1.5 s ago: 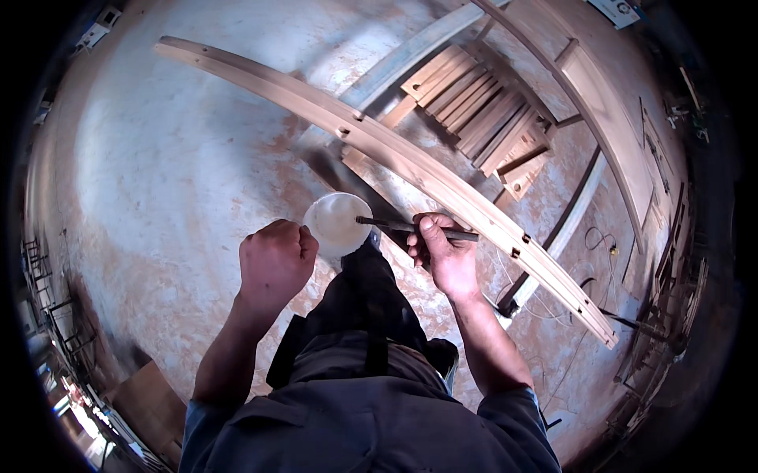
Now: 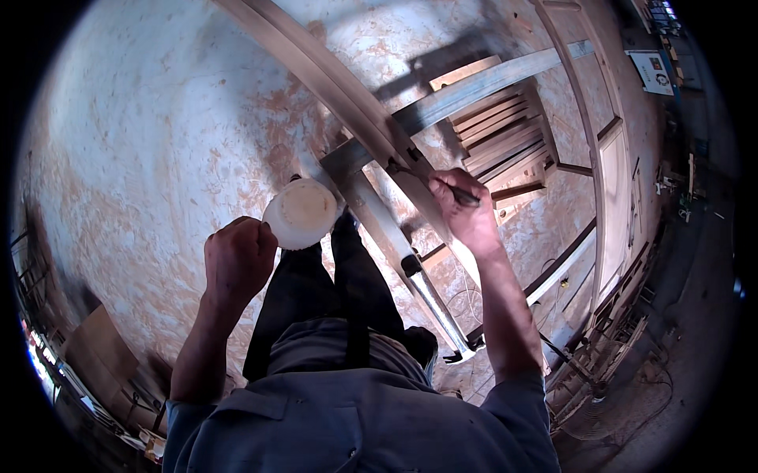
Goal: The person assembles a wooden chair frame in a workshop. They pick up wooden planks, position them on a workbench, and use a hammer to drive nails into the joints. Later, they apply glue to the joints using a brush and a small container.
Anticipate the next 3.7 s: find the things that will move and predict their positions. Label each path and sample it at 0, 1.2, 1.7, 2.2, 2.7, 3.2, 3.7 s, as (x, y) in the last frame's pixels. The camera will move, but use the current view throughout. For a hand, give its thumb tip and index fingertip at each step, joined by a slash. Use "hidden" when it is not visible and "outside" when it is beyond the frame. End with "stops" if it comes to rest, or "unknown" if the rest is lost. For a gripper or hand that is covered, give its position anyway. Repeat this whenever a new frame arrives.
white plastic glue cup: (301, 214) (300, 223) (300, 221) (316, 213) (347, 200) (350, 181) (325, 199)
thin dark-handled glue brush: (436, 183) (439, 174) (433, 182) (456, 196) (420, 214) (470, 182) (458, 167)
left hand: (265, 224)/(254, 244) (264, 234)/(259, 249) (264, 231)/(257, 247) (280, 225)/(271, 240) (311, 209)/(298, 228) (304, 190)/(295, 209) (283, 208)/(275, 225)
right hand: (430, 185)/(430, 177) (421, 169)/(424, 168) (427, 179)/(428, 179) (456, 195)/(453, 192) (417, 217)/(414, 211) (493, 183)/(478, 178) (454, 164)/(446, 162)

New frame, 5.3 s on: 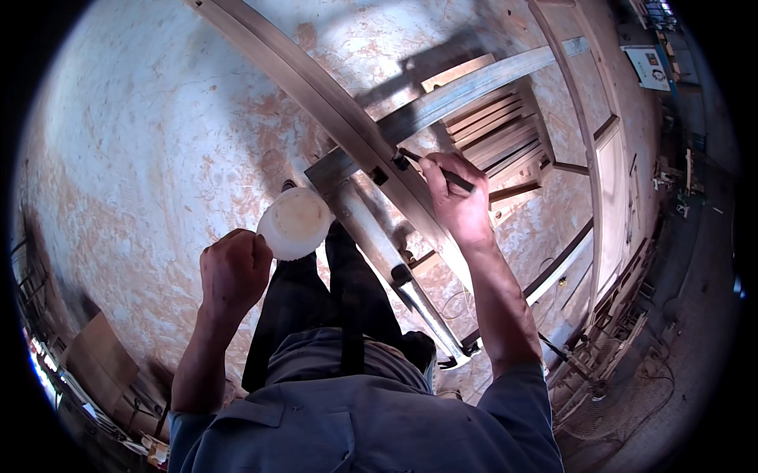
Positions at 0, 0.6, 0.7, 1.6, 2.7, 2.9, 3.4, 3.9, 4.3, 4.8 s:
white plastic glue cup: (295, 223) (292, 228) (293, 228) (254, 189) (149, 44) (155, 26) (140, 36) (135, 46) stops
thin dark-handled glue brush: (435, 169) (442, 181) (431, 185) (341, 184) (216, 7) outside outside outside outside outside
left hand: (258, 238)/(250, 255) (255, 241)/(250, 257) (254, 241)/(250, 257) (218, 222)/(213, 217) (115, 81)/(113, 70) (120, 64)/(117, 55) (116, 49)/(106, 66) (112, 61)/(105, 76) stops
right hand: (423, 163)/(428, 161) (433, 181)/(436, 175) (425, 187)/(425, 180) (341, 194)/(339, 179) outside/(225, 2) outside outside outside outside outside

